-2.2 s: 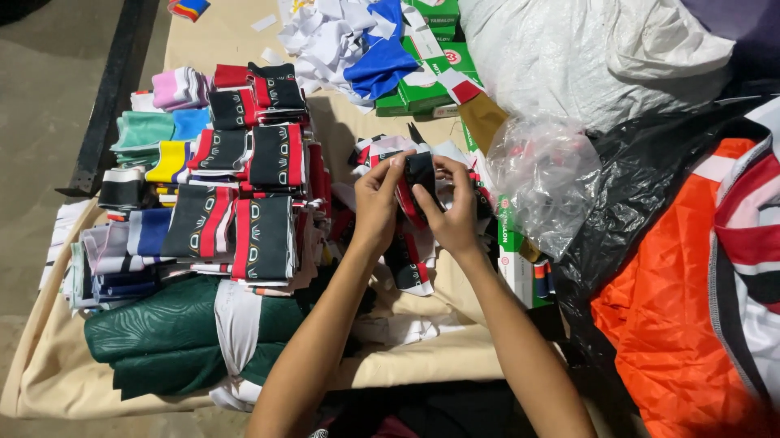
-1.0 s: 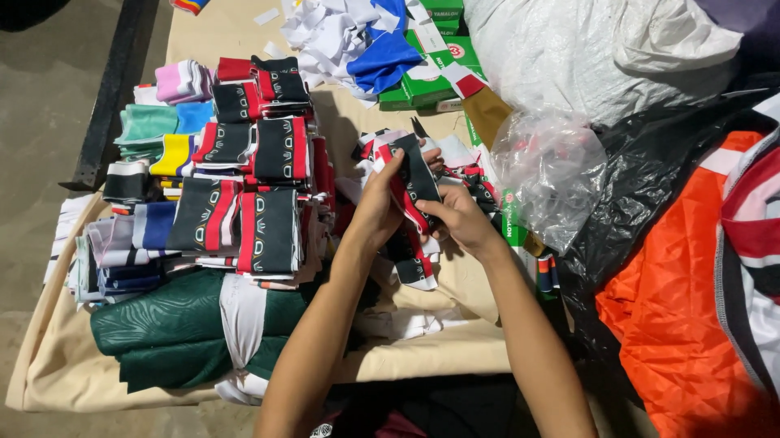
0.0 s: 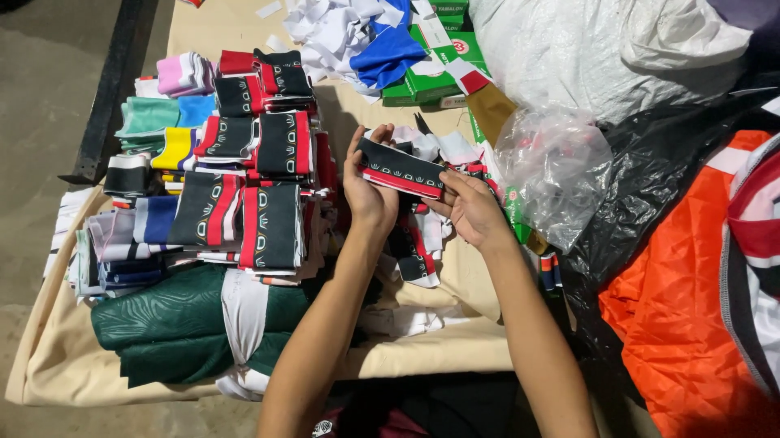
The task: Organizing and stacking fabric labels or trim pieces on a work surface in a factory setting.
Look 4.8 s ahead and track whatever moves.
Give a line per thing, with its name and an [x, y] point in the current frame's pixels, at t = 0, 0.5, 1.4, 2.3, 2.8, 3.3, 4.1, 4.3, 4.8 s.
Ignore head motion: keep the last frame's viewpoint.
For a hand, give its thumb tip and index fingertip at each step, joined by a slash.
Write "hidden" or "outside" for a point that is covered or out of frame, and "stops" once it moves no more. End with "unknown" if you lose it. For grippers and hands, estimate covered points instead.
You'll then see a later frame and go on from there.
black and red patterned trim piece: [401, 169] [441, 179] [442, 167] [402, 162] [429, 182] [452, 170] [289, 94] [243, 61] [229, 63]
left hand: [360, 152]/[361, 126] [442, 169]/[442, 136] [438, 161]/[446, 149] [387, 144]/[412, 133] [431, 158]/[445, 138] [436, 178]/[442, 175] [268, 108]/[278, 96] [227, 70]/[236, 60] [226, 68]/[230, 70]
right hand: [441, 172]/[434, 174] [444, 174]/[434, 170] [460, 164]/[450, 156] [397, 209]/[390, 186] [438, 169]/[434, 165] [451, 160]/[451, 169] [295, 74]/[301, 67] [237, 43]/[244, 36] [228, 52]/[232, 49]

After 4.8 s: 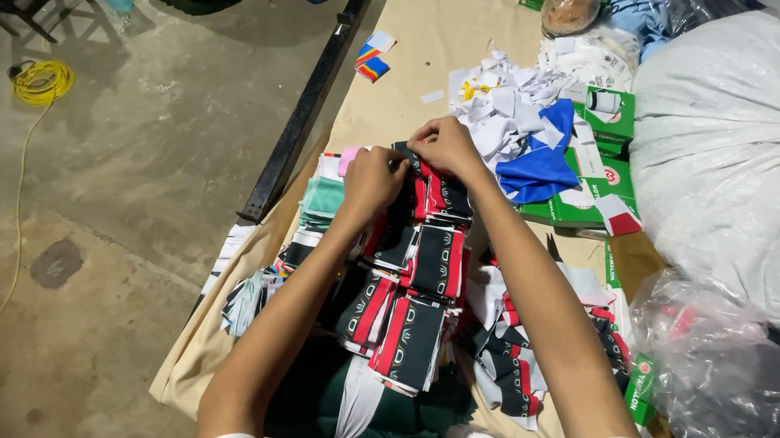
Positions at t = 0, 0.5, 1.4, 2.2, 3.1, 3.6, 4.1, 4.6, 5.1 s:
white fabric strip: hidden hidden [562, 336] [586, 338] [590, 312] [600, 334] [563, 325] [602, 329] [626, 338]
left hand: [406, 164]/[406, 162] [410, 173]/[404, 180] [551, 326]/[532, 290] [550, 309]/[545, 293] [575, 300]/[575, 308] [600, 343]/[608, 316] [573, 297]/[578, 289] [586, 326]/[600, 318] [561, 315]/[590, 309]
right hand: [410, 146]/[411, 141] [412, 167]/[409, 162] [554, 340]/[552, 315] [577, 333]/[576, 325] [604, 324]/[600, 332] [620, 335]/[606, 318] [575, 334]/[573, 327] [632, 341]/[620, 338] [702, 367]/[675, 354]

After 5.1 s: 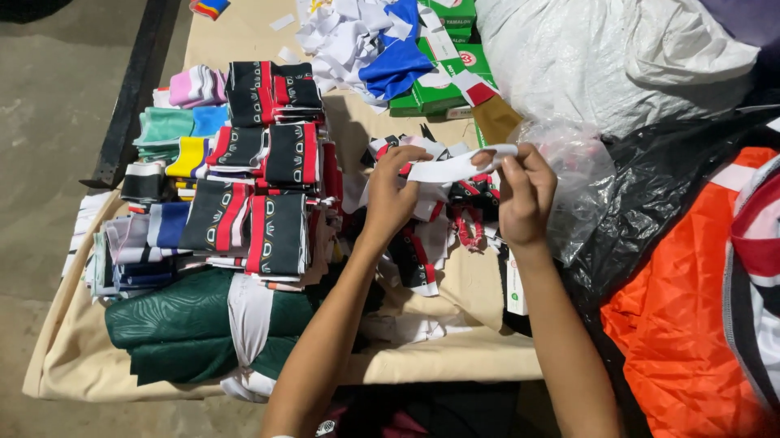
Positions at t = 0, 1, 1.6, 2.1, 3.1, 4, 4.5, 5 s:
white fabric strip: [461, 165] [509, 141] [458, 175] [469, 183] [472, 206] [426, 124] [405, 85] hidden
left hand: [415, 173]/[434, 156] [442, 194]/[450, 179] [476, 152]/[487, 172] [426, 148]/[447, 128] [451, 221]/[475, 180] [467, 195]/[455, 156] [394, 162]/[389, 148] [402, 198]/[402, 176]
right hand: [509, 157]/[493, 160] [544, 108]/[526, 137] [492, 181]/[448, 180] [500, 195]/[489, 199] [485, 186]/[464, 185] [459, 179]/[451, 176] [435, 73]/[414, 80] [440, 174]/[439, 168]

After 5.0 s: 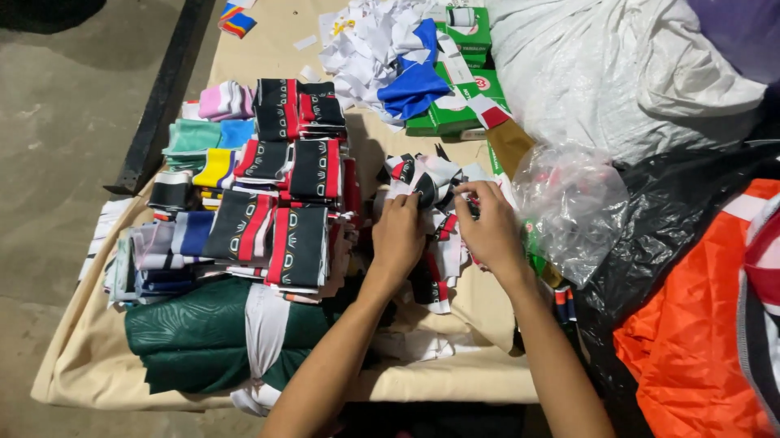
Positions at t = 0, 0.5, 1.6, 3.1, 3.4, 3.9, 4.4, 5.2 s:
black and red trim piece with white end: [429, 190] [467, 215] [466, 209] [488, 191] [489, 195] [479, 191] [468, 217] [423, 214]
left hand: [419, 219]/[418, 197] [452, 219]/[456, 188] [453, 209]/[461, 193] [451, 210]/[488, 205] [436, 207]/[485, 208] [459, 221]/[477, 225] [473, 239]/[471, 253] [406, 183]/[442, 181]
right hand: [458, 198]/[457, 191] [479, 216]/[476, 209] [489, 213]/[485, 205] [515, 166]/[493, 131] [508, 168]/[478, 140] [491, 155]/[542, 109] [476, 143]/[528, 101] [434, 238]/[442, 224]

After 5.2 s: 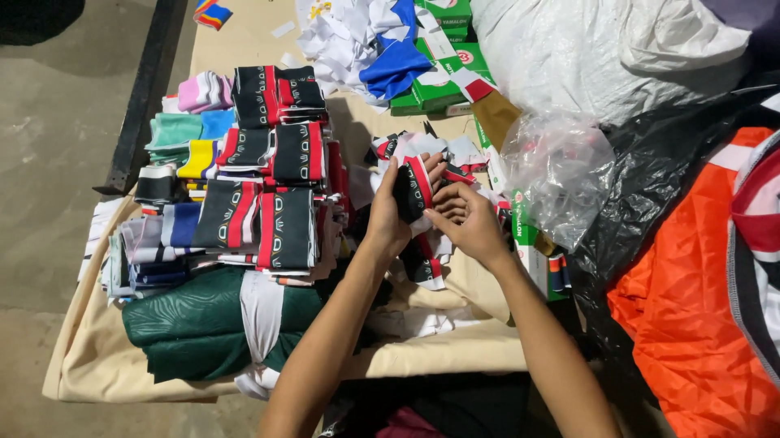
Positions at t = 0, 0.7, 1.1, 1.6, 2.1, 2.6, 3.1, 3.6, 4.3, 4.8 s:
black and red trim piece with white end: [414, 187] [422, 162] [421, 181] [422, 178] [423, 183] [430, 170] [456, 179] [443, 183] [472, 186] [488, 201]
left hand: [395, 156]/[431, 153] [396, 154]/[441, 167] [423, 167]/[430, 161] [421, 174]/[431, 159] [421, 160]/[431, 147] [419, 89]/[431, 77] [478, 142]/[475, 139] [451, 135]/[434, 130] [398, 145]/[380, 120] [439, 174]/[419, 159]
right hand: [427, 211]/[435, 196] [443, 138]/[443, 133] [433, 194]/[438, 194] [436, 195]/[444, 199] [436, 205]/[433, 226] [452, 243]/[453, 264] [453, 258]/[450, 269] [470, 254]/[474, 265] [552, 236]/[533, 223] [556, 220]/[538, 216]

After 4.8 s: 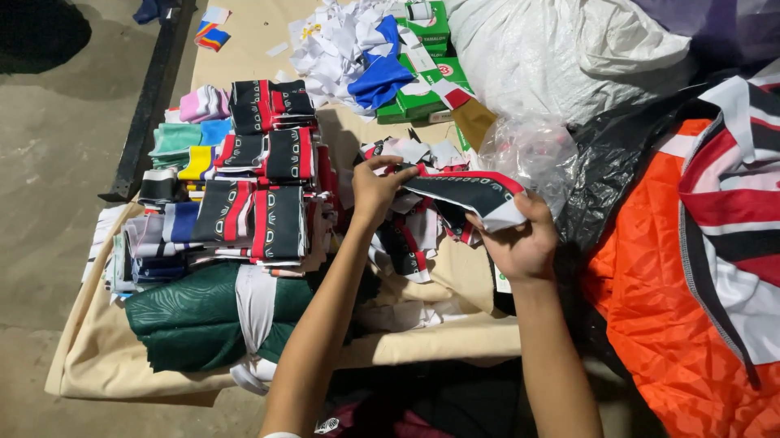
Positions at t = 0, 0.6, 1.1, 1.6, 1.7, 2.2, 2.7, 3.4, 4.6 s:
black and red trim piece with white end: [463, 192] [441, 175] [481, 170] [433, 185] [428, 187] [429, 196] [430, 188] [422, 176] [427, 178]
left hand: [421, 172]/[402, 160] [420, 190]/[441, 231] [424, 197]/[424, 195] [418, 170]/[413, 166] [424, 172]/[420, 165] [427, 183]/[427, 185] [426, 186]/[430, 184] [395, 149]/[403, 153] [412, 178]/[402, 153]
right hand: [519, 201]/[502, 198] [491, 131]/[470, 152] [564, 117]/[567, 153] [448, 173]/[447, 194] [433, 178]/[432, 201] [430, 180]/[442, 197] [447, 168]/[430, 189] [427, 190]/[433, 192] [426, 165]/[427, 168]

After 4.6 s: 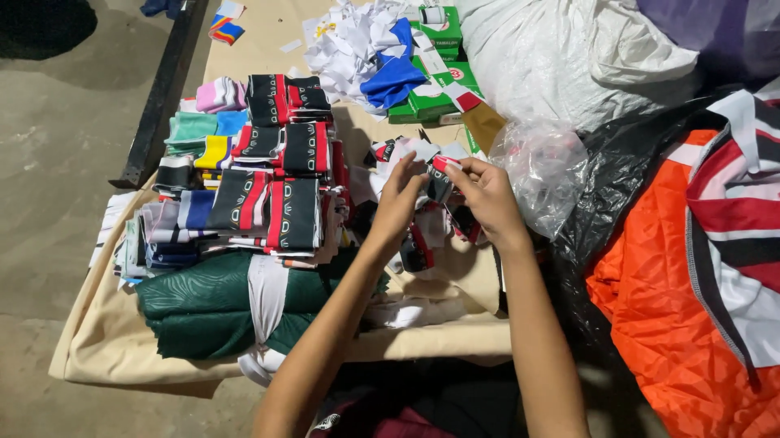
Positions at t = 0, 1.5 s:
black and red trim piece with white end: [441, 178] [302, 74]
left hand: [427, 177]/[416, 153] [291, 82]/[296, 82]
right hand: [442, 165]/[442, 168] [287, 61]/[291, 55]

